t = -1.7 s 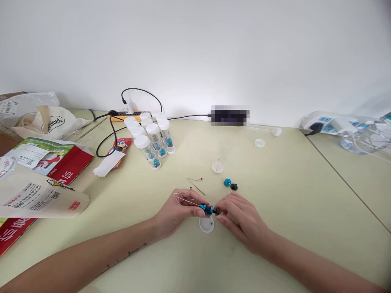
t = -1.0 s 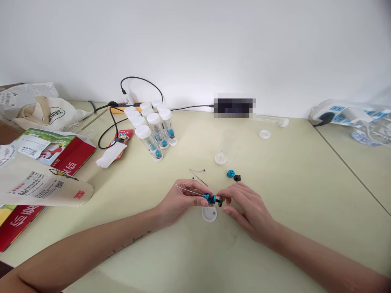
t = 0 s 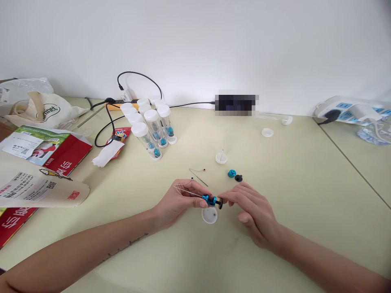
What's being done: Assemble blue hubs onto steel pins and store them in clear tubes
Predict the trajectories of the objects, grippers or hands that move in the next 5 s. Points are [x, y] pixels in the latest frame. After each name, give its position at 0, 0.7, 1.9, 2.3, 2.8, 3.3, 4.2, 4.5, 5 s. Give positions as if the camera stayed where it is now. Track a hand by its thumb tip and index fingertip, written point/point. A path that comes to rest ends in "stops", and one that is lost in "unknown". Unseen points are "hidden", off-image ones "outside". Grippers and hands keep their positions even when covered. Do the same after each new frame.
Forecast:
left hand: [209, 205]/[209, 195] [210, 204]/[209, 194] [211, 210]/[211, 199] [210, 208]/[211, 198] [210, 209]/[211, 198] [211, 211]/[211, 200] [212, 215]/[212, 203] [211, 213]/[212, 203] [211, 210]/[210, 200]
right hand: [245, 217]/[221, 202] [226, 209]/[219, 200] [224, 211]/[223, 206] [222, 212]/[220, 203] [224, 209]/[222, 208] [224, 210]/[223, 211] [225, 215]/[224, 213] [222, 214]/[222, 211] [223, 210]/[221, 207]

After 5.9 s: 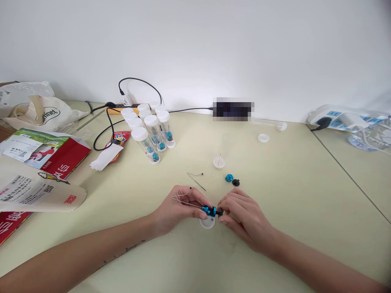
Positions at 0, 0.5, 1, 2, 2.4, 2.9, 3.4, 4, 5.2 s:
right hand: [222, 218]/[222, 217] [222, 211]/[220, 209] [224, 211]/[221, 213] [222, 211]/[219, 211] [221, 212]/[219, 212] [221, 208]/[214, 206] [221, 211]/[215, 208] [222, 211]/[218, 211] [221, 215]/[217, 212]

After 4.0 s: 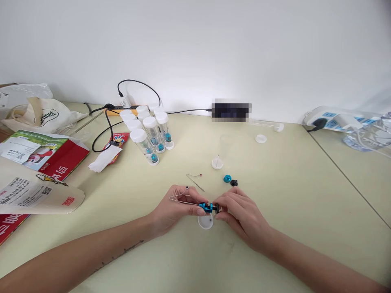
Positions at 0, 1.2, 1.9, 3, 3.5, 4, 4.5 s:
right hand: [219, 211]/[216, 212] [218, 215]/[215, 212] [219, 216]/[217, 215] [221, 214]/[222, 224] [217, 211]/[214, 210] [217, 211]/[216, 211] [218, 213]/[216, 213]

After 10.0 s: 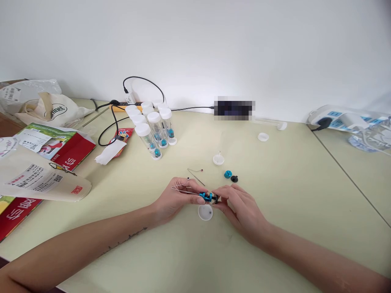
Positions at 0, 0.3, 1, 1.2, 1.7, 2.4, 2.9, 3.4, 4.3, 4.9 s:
right hand: [217, 201]/[214, 200] [220, 205]/[219, 209] [221, 204]/[220, 210] [218, 202]/[215, 203] [218, 203]/[216, 204] [220, 206]/[219, 208] [219, 206]/[219, 207] [219, 205]/[220, 210] [221, 207]/[220, 211] [216, 204]/[215, 203]

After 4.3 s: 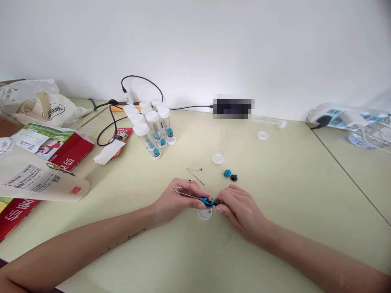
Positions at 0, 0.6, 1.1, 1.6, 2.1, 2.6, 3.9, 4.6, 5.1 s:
blue hub assembly with steel pins and black knob: [208, 202] [208, 199] [208, 199] [208, 199] [208, 199] [207, 196] [208, 194] stops
left hand: [206, 207]/[207, 197] [206, 205]/[208, 195] [206, 205]/[207, 195] [206, 205]/[207, 195] [206, 204]/[207, 194] [205, 200]/[207, 191] stops
right hand: [220, 206]/[219, 210] [216, 203]/[215, 202] [215, 204]/[216, 204] [215, 203]/[216, 203] [214, 204]/[215, 203] [214, 205]/[212, 195] [219, 202]/[213, 196] [224, 203]/[212, 190] [227, 205]/[213, 193]

